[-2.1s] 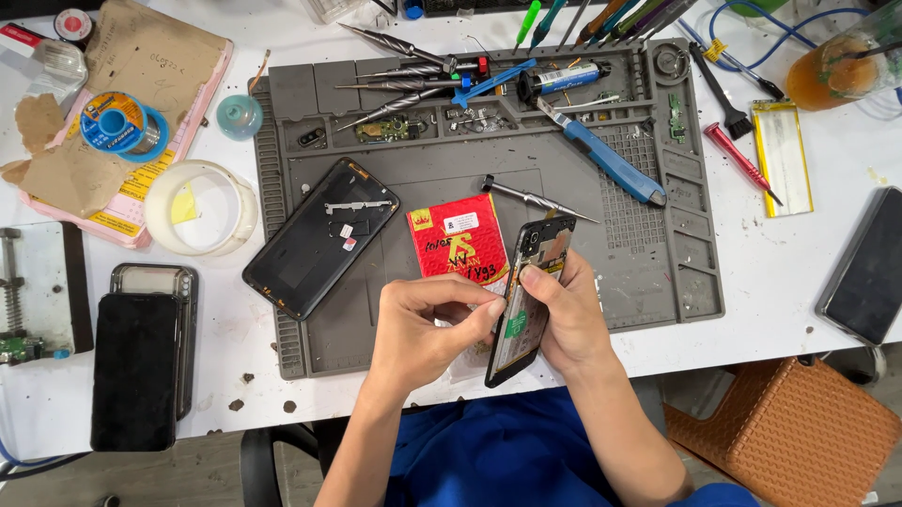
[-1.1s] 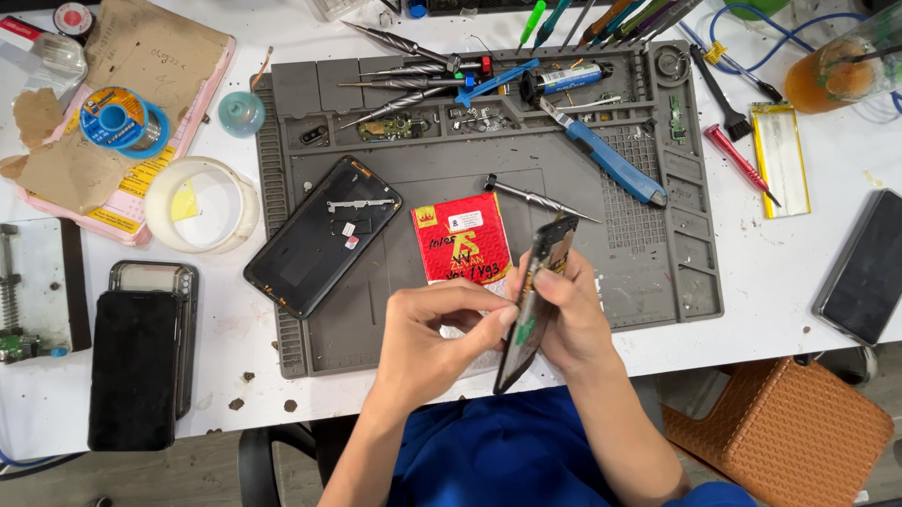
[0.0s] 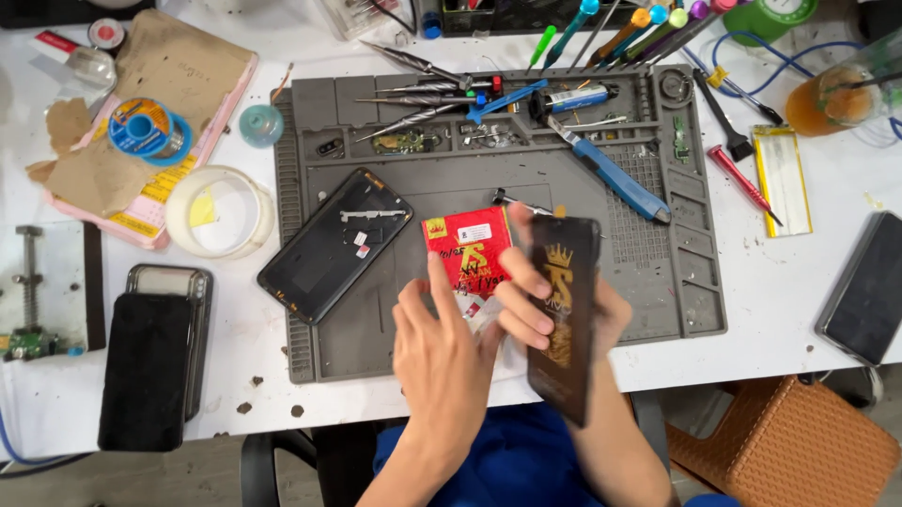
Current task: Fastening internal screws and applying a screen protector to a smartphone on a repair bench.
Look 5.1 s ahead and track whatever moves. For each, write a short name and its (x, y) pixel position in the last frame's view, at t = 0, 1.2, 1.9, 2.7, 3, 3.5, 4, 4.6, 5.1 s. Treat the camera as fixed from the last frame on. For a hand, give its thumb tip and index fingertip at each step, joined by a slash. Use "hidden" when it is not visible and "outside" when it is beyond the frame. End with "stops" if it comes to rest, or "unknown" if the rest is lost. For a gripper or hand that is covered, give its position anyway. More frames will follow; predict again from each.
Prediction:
opened smartphone with exposed battery: (562, 318) (514, 273) (502, 277) stops
thin metal bracket: (372, 214) (372, 214) (375, 215) (497, 250) (501, 254) (508, 258) (505, 263) (508, 293) (502, 251)
silver precision screwdriver with black cap: (530, 207) (530, 207) (541, 214) (578, 180) stops
red screen protector package: (474, 268) (502, 261) (490, 264) stops
left hand: (493, 322)/(431, 260) (503, 292)/(464, 258) (345, 215)/(346, 214) (487, 268)/(488, 254) (486, 274)/(490, 254) (465, 252)/(467, 247) (471, 255)/(472, 248) (477, 285)/(474, 273) (466, 271)/(490, 269)
right hand: (583, 277)/(519, 212) (496, 265)/(542, 196) (554, 239)/(562, 208) (507, 265)/(508, 245) (515, 262)/(510, 256) (536, 274)/(539, 239) (527, 276)/(526, 262) (532, 302)/(536, 288) (524, 240)/(518, 241)

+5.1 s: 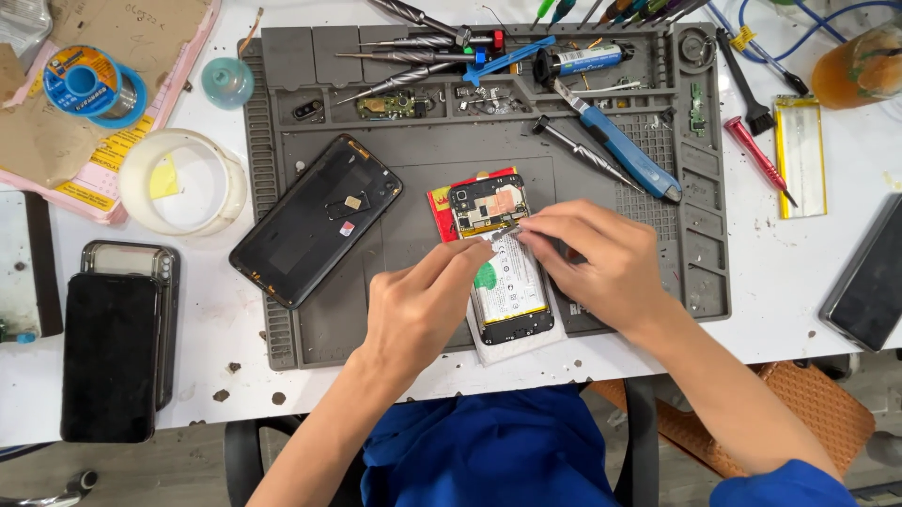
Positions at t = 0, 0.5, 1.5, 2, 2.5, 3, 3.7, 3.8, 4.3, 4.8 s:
silver precision screwdriver with black cap: (588, 154) (588, 154) (588, 154) (588, 154) (588, 154) (588, 154) (587, 145) (579, 148) (635, 139) (641, 138)
left hand: (464, 255)/(491, 254) (448, 240)/(477, 245) (451, 225)/(467, 239) (448, 222)/(461, 236) (448, 226)/(462, 234) (433, 235)/(464, 239) (333, 236)/(338, 228) (304, 240)/(305, 234) (295, 219)/(296, 216) (321, 234)/(314, 240)
right hand: (528, 222)/(521, 224) (534, 215)/(526, 222) (529, 205)/(523, 211) (531, 206)/(526, 214) (531, 208)/(525, 212) (536, 213)/(526, 213) (587, 158)/(588, 123) (584, 153)/(580, 129) (623, 145)/(647, 130) (630, 142)/(692, 95)

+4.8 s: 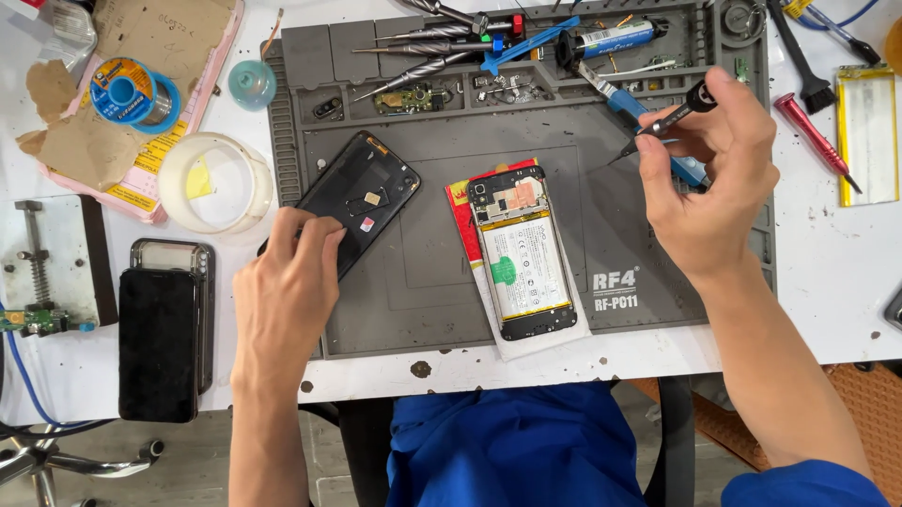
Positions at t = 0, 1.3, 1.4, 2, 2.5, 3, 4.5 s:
silver precision screwdriver with black cap: (662, 125) (657, 170) (651, 175) (640, 170) (604, 162) (602, 151) (583, 197)
left hand: (335, 232)/(328, 237) (493, 182)/(514, 198) (495, 182)/(514, 199) (509, 190)/(516, 207) (514, 203)/(520, 205) (500, 191)/(513, 175) (503, 210)/(518, 219)
right hand: (649, 131)/(714, 79) (628, 171)/(804, 155) (622, 174)/(794, 158) (601, 175)/(757, 131) (562, 182)/(679, 119) (567, 162)/(657, 107) (576, 190)/(605, 186)

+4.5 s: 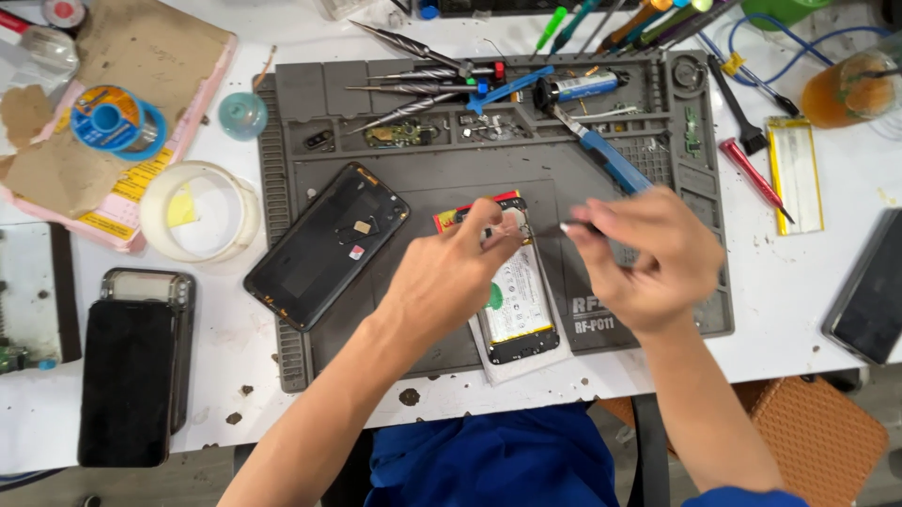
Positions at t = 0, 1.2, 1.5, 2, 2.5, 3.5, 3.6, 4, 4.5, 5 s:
left hand: (497, 239)/(510, 247) (495, 245)/(507, 251) (493, 248)/(508, 251) (469, 259)/(490, 266) (477, 260)/(495, 263) (466, 259)/(505, 250) (465, 260)/(505, 245) (469, 252)/(507, 230) (465, 257)/(506, 234) (472, 247)/(494, 254)
right hand: (569, 220)/(596, 216) (573, 231)/(615, 215) (584, 223)/(604, 218) (585, 229)/(625, 234) (575, 228)/(609, 226) (567, 229)/(604, 224) (567, 233)/(610, 222) (553, 239)/(603, 217) (542, 250)/(613, 211) (572, 255)/(622, 225)

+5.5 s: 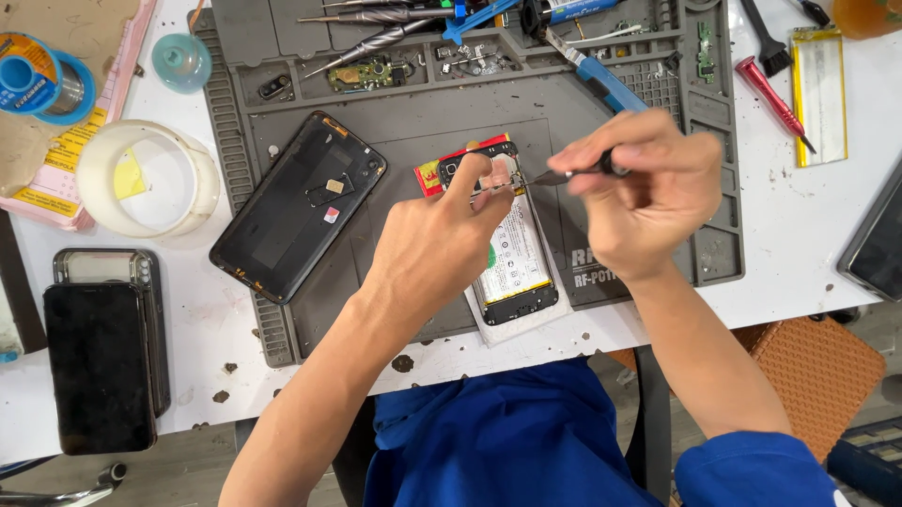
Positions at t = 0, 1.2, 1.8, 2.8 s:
silver precision screwdriver with black cap: (576, 172) (558, 171) (555, 173) (568, 164)
left hand: (454, 205)/(481, 211) (451, 213)/(488, 205) (450, 209)/(498, 190) (452, 210)/(490, 201)
right hand: (585, 168)/(634, 158) (574, 175)/(590, 163) (562, 179)/(596, 172) (535, 182)/(609, 145)

